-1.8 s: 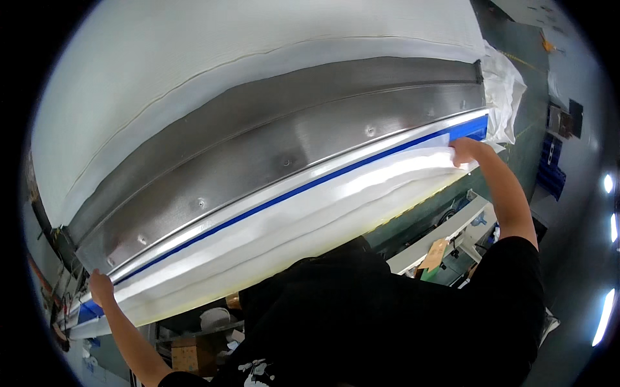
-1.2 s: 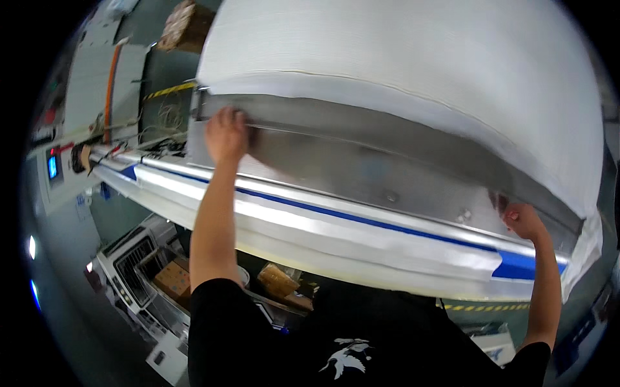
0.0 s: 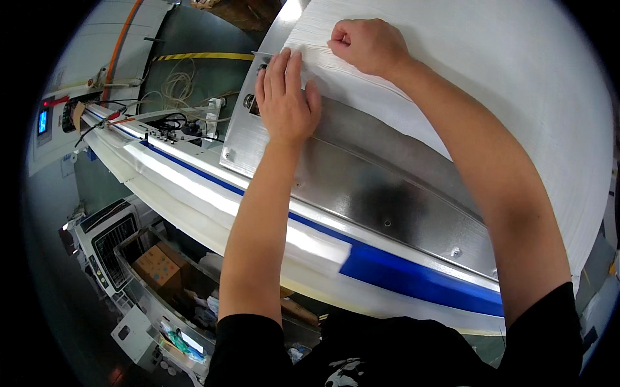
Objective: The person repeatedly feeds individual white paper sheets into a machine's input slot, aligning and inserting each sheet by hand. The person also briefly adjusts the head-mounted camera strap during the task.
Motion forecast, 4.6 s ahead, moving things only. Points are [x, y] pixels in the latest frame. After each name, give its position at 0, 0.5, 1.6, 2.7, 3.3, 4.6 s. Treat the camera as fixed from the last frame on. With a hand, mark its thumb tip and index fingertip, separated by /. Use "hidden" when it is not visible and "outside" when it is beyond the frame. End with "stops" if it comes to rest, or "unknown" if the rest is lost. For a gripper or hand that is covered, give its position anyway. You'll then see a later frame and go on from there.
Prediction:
white pleated paper bundle: hidden [415, 109] [456, 165] [487, 207] [504, 233] [418, 274]
left hand: [310, 82]/[300, 53] [307, 79]/[302, 57] [266, 97]/[286, 70] [227, 73]/[223, 72] [176, 94]/[193, 82] [221, 160]/[218, 148]
right hand: [336, 44]/[340, 41] [337, 43]/[343, 40] [463, 149]/[464, 154] [564, 275]/[566, 268] [573, 306]/[575, 296] [514, 328]/[516, 319]

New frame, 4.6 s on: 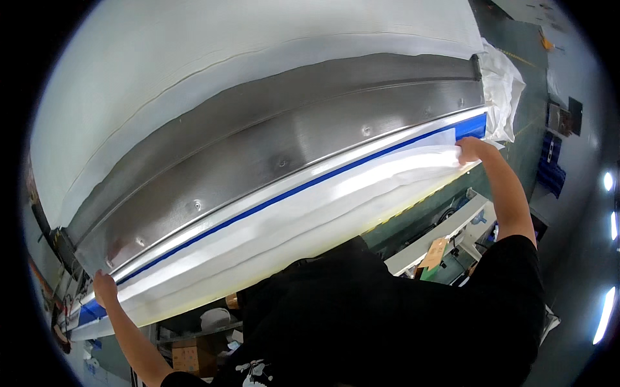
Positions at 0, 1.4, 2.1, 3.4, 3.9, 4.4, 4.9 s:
white pleated paper bundle: [279, 210] [132, 294] [132, 294] hidden hidden hidden hidden
white pleated paper bundle: hidden hidden hidden [153, 126] [216, 103] [281, 90] [259, 103]
left hand: [104, 276]/[99, 272] [96, 212]/[86, 208] [66, 209]/[52, 205] [71, 218]/[64, 212] [71, 227]/[67, 210] [63, 224]/[63, 225] [62, 237]/[62, 227]
right hand: [463, 163]/[459, 152] [55, 192]/[56, 183] [56, 181]/[58, 175] [58, 192]/[61, 188] [280, 42]/[301, 55] [459, 49]/[461, 50] [486, 66]/[479, 57]

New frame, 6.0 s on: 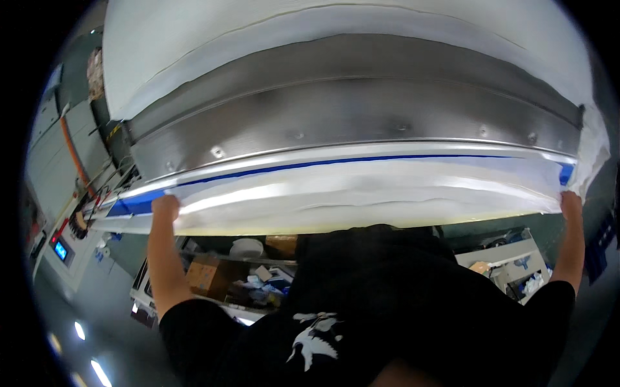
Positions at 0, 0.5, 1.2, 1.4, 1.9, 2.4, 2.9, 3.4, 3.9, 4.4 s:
white pleated paper bundle: [363, 191] [355, 183] [348, 170] [348, 170] [348, 170] [348, 170] [348, 170] [348, 170] hidden hidden
white pleated paper bundle: hidden hidden hidden hidden hidden hidden hidden [173, 64] [206, 58] [359, 31]
left hand: [173, 210]/[172, 208] [146, 193]/[141, 187] [157, 163]/[156, 158] [159, 148]/[150, 143] [167, 116]/[155, 110] [168, 115]/[154, 109] [133, 104]/[117, 97] [136, 106]/[126, 102] [138, 127]/[131, 113] [131, 117]/[132, 110]
right hand: [564, 196]/[564, 195] [555, 201]/[556, 197] [526, 181]/[531, 171] [522, 157]/[525, 153] [188, 78]/[194, 70] [127, 81]/[132, 75] [128, 76]/[131, 70] [126, 77]/[131, 71] [171, 74]/[187, 65] [532, 48]/[533, 70]

